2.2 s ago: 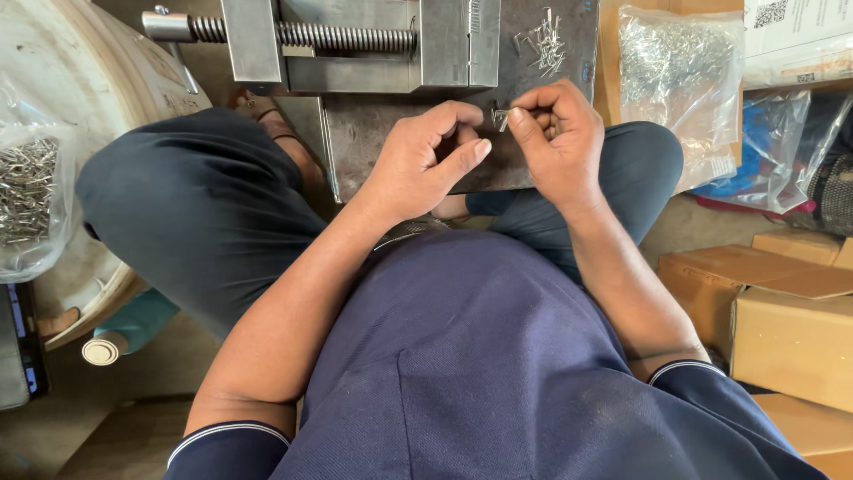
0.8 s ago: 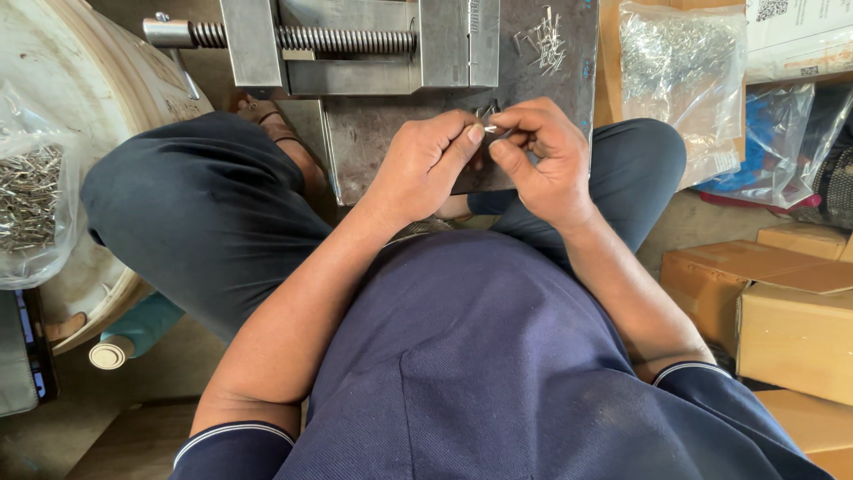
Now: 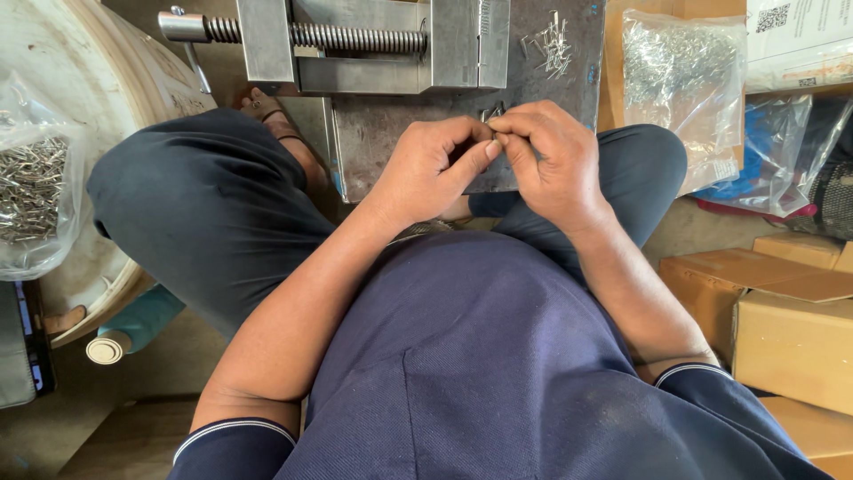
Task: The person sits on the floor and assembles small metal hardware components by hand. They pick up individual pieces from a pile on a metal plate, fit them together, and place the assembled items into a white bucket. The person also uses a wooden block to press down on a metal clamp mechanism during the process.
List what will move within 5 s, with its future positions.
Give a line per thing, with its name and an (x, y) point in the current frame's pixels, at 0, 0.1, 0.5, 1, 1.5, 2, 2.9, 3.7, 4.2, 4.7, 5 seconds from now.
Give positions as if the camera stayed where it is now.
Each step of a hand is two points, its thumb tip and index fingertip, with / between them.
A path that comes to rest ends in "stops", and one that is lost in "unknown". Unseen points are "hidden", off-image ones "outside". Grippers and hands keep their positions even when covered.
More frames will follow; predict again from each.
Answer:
left hand: (496, 147)/(489, 147) (496, 144)/(487, 151) (486, 136)/(487, 151) (476, 131)/(484, 146) (489, 145)/(492, 147) (483, 139)/(487, 146) (487, 143)/(486, 145) (479, 135)/(486, 146) (477, 137)/(477, 153) stops
right hand: (503, 132)/(501, 120) (504, 133)/(504, 115) (494, 138)/(519, 96) (489, 137)/(500, 130) (500, 138)/(504, 138) (514, 124)/(505, 129) (508, 132)/(505, 128) (494, 143)/(501, 139) (504, 139)/(496, 136) (485, 151)/(497, 141) (503, 140)/(506, 131)

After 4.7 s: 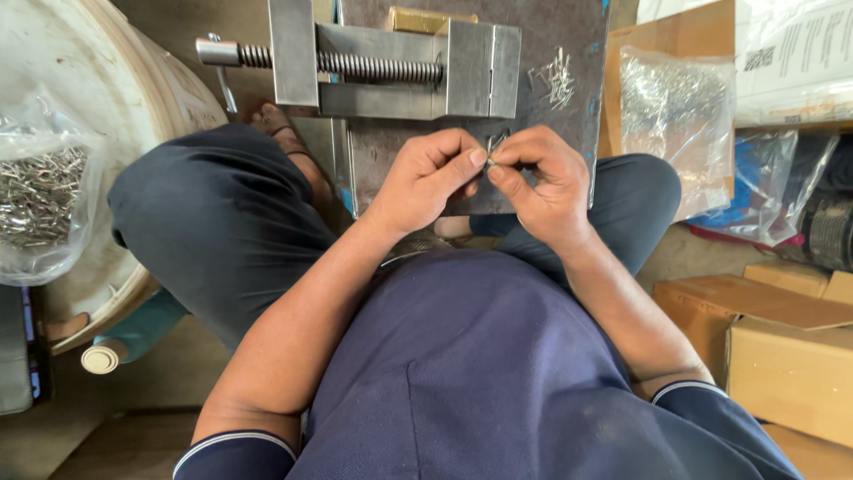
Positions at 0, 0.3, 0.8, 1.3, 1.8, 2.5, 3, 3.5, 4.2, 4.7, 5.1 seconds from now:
small bent metal pin: (489, 160) (497, 154) (496, 84) hidden hidden hidden hidden hidden hidden hidden hidden
small bent metal pin: hidden hidden hidden hidden (480, 155) (490, 94) hidden hidden hidden hidden hidden
small bent metal pin: hidden hidden hidden hidden hidden hidden hidden (493, 148) (497, 155) (505, 97) (492, 92)
left hand: (481, 154)/(480, 173) (482, 154)/(480, 169) (477, 151)/(473, 168) (470, 143)/(472, 163) (467, 144)/(472, 164) (478, 153)/(481, 155) (476, 143)/(479, 150) (478, 146)/(479, 151) (486, 158)/(486, 172) (487, 163)/(488, 163) (490, 165)/(489, 163)
right hand: (492, 168)/(504, 160) (510, 159)/(513, 151) (508, 85)/(512, 81) (514, 112)/(517, 100) (483, 158)/(492, 150) (504, 90)/(504, 83) (520, 149)/(523, 139) (501, 153)/(500, 142) (506, 156)/(503, 152) (523, 97)/(529, 93) (508, 90)/(511, 84)

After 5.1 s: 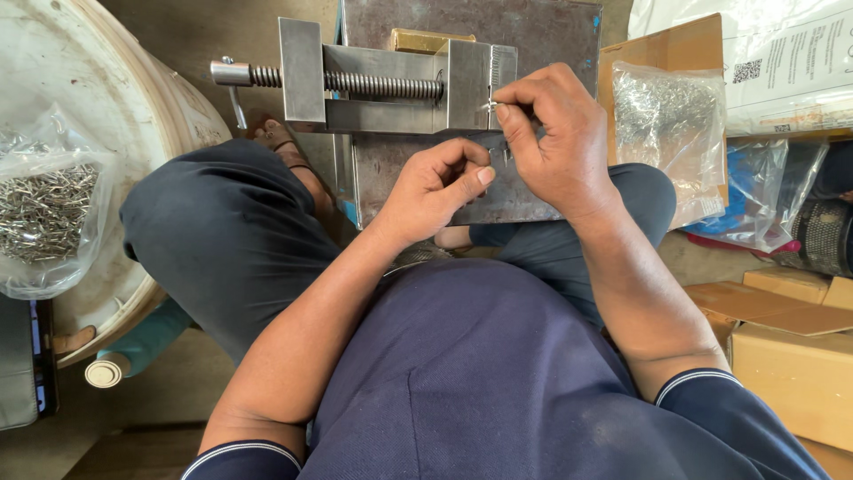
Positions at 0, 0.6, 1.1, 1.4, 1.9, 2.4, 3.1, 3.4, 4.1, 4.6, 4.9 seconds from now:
small bent metal pin: hidden (505, 155) (507, 156) (496, 169) (498, 169) (506, 126) hidden hidden hidden hidden hidden
small bent metal pin: hidden hidden hidden (508, 145) (508, 145) (508, 145) (508, 145) (508, 145) (523, 170) (494, 174) (499, 143)
left hand: (489, 174)/(488, 173) (482, 166)/(482, 165) (497, 177)/(489, 168) (496, 180)/(495, 176) (496, 185)/(500, 173) (494, 180)/(491, 159) (494, 180)/(491, 161) (493, 176)/(490, 161) (494, 180)/(494, 154) (486, 178)/(481, 189) (483, 170)/(485, 170)
right hand: (505, 104)/(507, 98) (515, 150)/(519, 139) (511, 147)/(518, 149) (504, 163)/(505, 158) (506, 168)/(509, 164) (521, 124)/(528, 121) (533, 126)/(537, 119) (524, 163)/(524, 154) (525, 166)/(523, 166) (503, 181)/(503, 165) (510, 144)/(517, 139)

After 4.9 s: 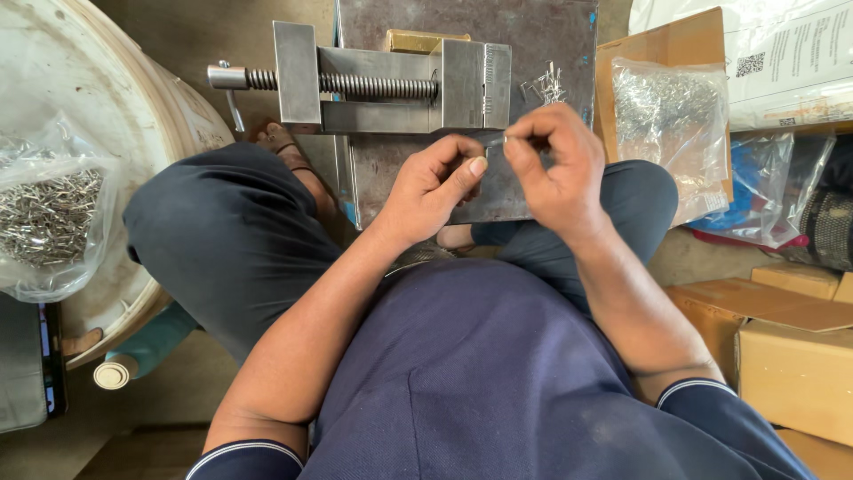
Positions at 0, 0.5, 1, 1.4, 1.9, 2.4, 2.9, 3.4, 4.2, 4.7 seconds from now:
small bent metal pin: (497, 140) (486, 120) hidden hidden hidden hidden hidden hidden hidden hidden
small bent metal pin: (485, 153) (485, 153) (485, 152) (485, 152) (496, 170) (505, 139) (490, 118) hidden hidden hidden
left hand: (482, 167)/(485, 167) (488, 175)/(485, 169) (484, 168)/(483, 166) (484, 168)/(483, 166) (497, 184)/(498, 174) (493, 179)/(491, 158) (495, 182)/(491, 155) (487, 178)/(488, 158) (496, 179)/(493, 162) (498, 183)/(494, 168)
right hand: (509, 141)/(516, 136) (497, 118)/(501, 112) (511, 140)/(517, 134) (489, 151)/(503, 143) (505, 164)/(512, 162) (515, 139)/(525, 134) (496, 119)/(501, 113) (566, 78)/(573, 53) (601, 118)/(606, 102) (562, 97)/(573, 96)

